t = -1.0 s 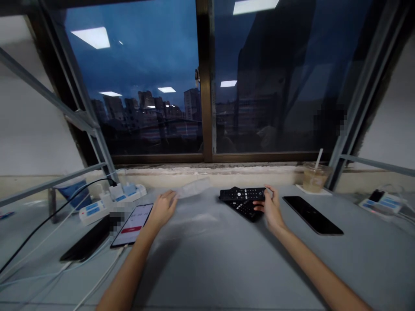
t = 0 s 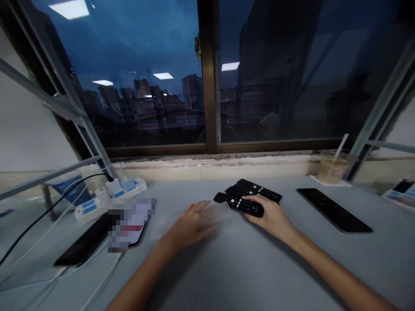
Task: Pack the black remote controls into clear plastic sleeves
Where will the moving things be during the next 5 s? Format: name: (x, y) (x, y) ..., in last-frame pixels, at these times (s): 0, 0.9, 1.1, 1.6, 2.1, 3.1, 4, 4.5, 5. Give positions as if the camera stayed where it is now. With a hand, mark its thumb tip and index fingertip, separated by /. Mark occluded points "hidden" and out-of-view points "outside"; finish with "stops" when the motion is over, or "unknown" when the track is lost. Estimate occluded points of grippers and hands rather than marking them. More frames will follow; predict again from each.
black remote control: (239, 203) (234, 207) (234, 206) (233, 208) (237, 210) (238, 191) (249, 192) (251, 182) (248, 198)
clear plastic sleeve: (206, 216) (193, 203) (187, 199) (180, 186) (198, 178) (185, 196) (185, 208) (181, 206) (186, 206)
left hand: (213, 228)/(218, 211) (197, 204)/(194, 199) (191, 196)/(189, 194) (183, 183)/(178, 173) (214, 212)/(223, 207) (193, 196)/(199, 194) (197, 210)/(210, 206) (194, 206)/(205, 202) (205, 207)/(209, 203)
right hand: (248, 214)/(243, 200) (242, 216)/(238, 210) (242, 217)/(237, 211) (244, 220)/(238, 207) (246, 217)/(233, 202) (257, 204)/(246, 197) (269, 199)/(251, 202) (262, 192)/(261, 182) (269, 187)/(267, 189)

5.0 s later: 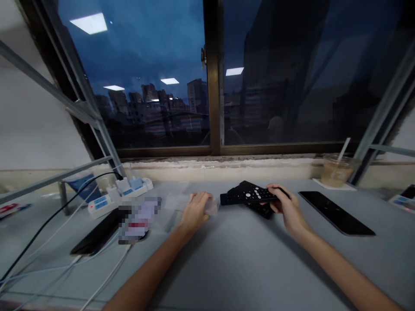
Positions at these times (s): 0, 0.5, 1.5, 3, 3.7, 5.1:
black remote control: (250, 197) (247, 203) (216, 217) (215, 211) (228, 210) (210, 196)
clear plastic sleeve: (191, 204) (193, 206) (197, 211) (222, 210) (233, 209) (214, 196)
left hand: (208, 205)/(212, 202) (212, 214)/(219, 207) (223, 222)/(223, 215) (226, 222)/(223, 201) (221, 219)/(227, 209) (195, 193)/(201, 188)
right hand: (270, 187)/(268, 189) (265, 190)/(264, 191) (235, 218)/(227, 206) (246, 201)/(239, 198) (248, 202)/(244, 195) (255, 203)/(252, 201)

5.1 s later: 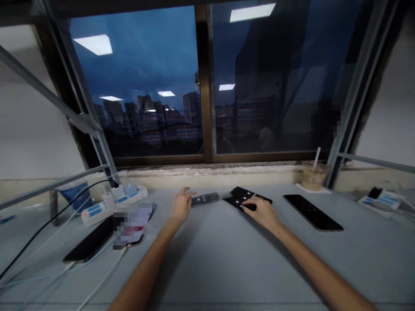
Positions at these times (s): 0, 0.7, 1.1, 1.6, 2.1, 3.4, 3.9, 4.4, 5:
black remote control: (240, 205) (239, 206) (242, 210) (245, 188) (239, 190) (244, 196) (241, 200) (217, 215) (219, 208)
clear plastic sleeve: hidden (174, 199) (183, 198) (194, 210) (190, 207) (190, 207) (191, 211) (194, 213) (208, 211)
left hand: (189, 198)/(195, 194) (174, 201)/(175, 203) (185, 203)/(195, 194) (210, 210)/(215, 209) (199, 211)/(211, 202) (211, 207)/(213, 201) (219, 213)/(218, 205) (221, 218)/(223, 212) (225, 215)/(221, 197)
right hand: (244, 206)/(242, 205) (244, 211)/(242, 200) (244, 215)/(243, 200) (247, 199)/(247, 189) (248, 200)/(242, 190) (257, 190)/(260, 186) (254, 189)/(253, 192) (229, 214)/(224, 204) (237, 198)/(232, 206)

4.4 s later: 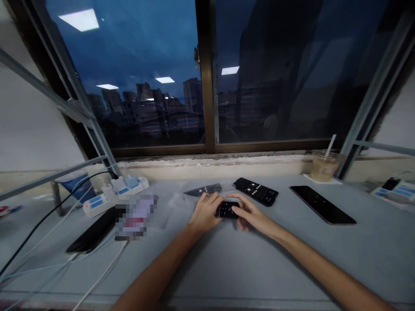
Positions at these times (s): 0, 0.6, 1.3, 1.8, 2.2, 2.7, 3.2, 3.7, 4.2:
black remote control: (219, 209) (222, 201) (218, 201) (216, 200) (217, 207) (217, 201) (204, 203) (202, 197) (209, 195)
clear plastic sleeve: (196, 206) (211, 203) (224, 201) (222, 198) (222, 206) (222, 201) (208, 203) (206, 196) (213, 195)
clear plastic sleeve: hidden hidden hidden hidden (170, 210) (170, 210) (170, 210) (170, 204) (170, 198)
left hand: (224, 211)/(226, 205) (228, 209)/(224, 190) (222, 208)/(222, 191) (223, 206)/(222, 191) (230, 215)/(228, 198) (223, 212)/(223, 195) (213, 202)/(204, 189) (202, 191)/(201, 183) (177, 191)/(177, 194)
right hand: (232, 208)/(227, 197) (241, 191)/(235, 199) (239, 201)/(235, 191) (242, 192)/(236, 188) (238, 199)/(236, 199) (249, 187)/(247, 183) (257, 192)/(254, 190) (257, 196)/(254, 193) (256, 202)/(254, 186)

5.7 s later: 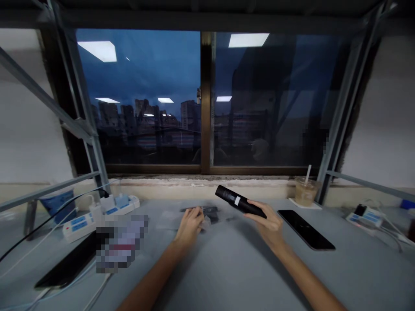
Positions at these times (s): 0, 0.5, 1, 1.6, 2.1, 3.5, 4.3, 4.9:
black remote control: (241, 202) (248, 197) (249, 196) (254, 198) (251, 198) (245, 200) (240, 219) (226, 227)
clear plastic sleeve: (185, 221) (186, 226) (187, 226) (189, 225) (188, 225) (187, 223) (187, 226) (186, 230)
left hand: (200, 222)/(204, 224) (199, 223)/(209, 222) (202, 223)/(205, 224) (205, 227)/(210, 222) (203, 223)/(207, 222) (202, 222)/(207, 220) (207, 225)/(213, 213) (214, 234)/(214, 226)
right hand: (257, 212)/(244, 217) (264, 209)/(251, 213) (256, 206)/(253, 204) (256, 208)/(258, 202) (259, 209)/(253, 208) (249, 208)/(247, 205) (256, 210)/(251, 209) (241, 220)/(235, 221)

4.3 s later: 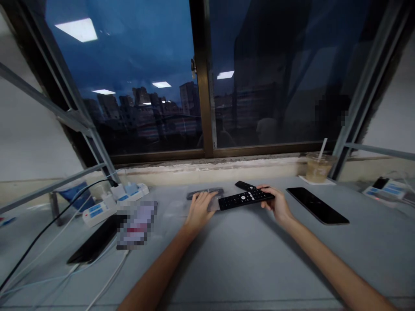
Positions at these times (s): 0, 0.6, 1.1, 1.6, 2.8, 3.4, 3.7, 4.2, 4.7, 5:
black remote control: (245, 199) (232, 207) (217, 212) (221, 203) (205, 220) (206, 215) (207, 213) (210, 208) stops
clear plastic sleeve: (192, 208) (192, 212) (195, 211) (214, 204) (211, 219) (211, 214) (212, 212) (216, 207) stops
left hand: (212, 206)/(218, 195) (220, 214)/(220, 207) (223, 216)/(226, 205) (217, 211)/(216, 197) (230, 220)/(231, 213) (231, 223)/(232, 205) (217, 219)/(213, 196) (219, 213)/(212, 195) (218, 210)/(211, 194) (214, 207)/(211, 192)
right hand: (262, 190)/(257, 189) (247, 199)/(240, 201) (233, 205)/(231, 220) (244, 200)/(238, 200) (260, 191)/(255, 188) (258, 195)/(252, 194) (260, 194)/(254, 193) (257, 197)/(251, 195) stops

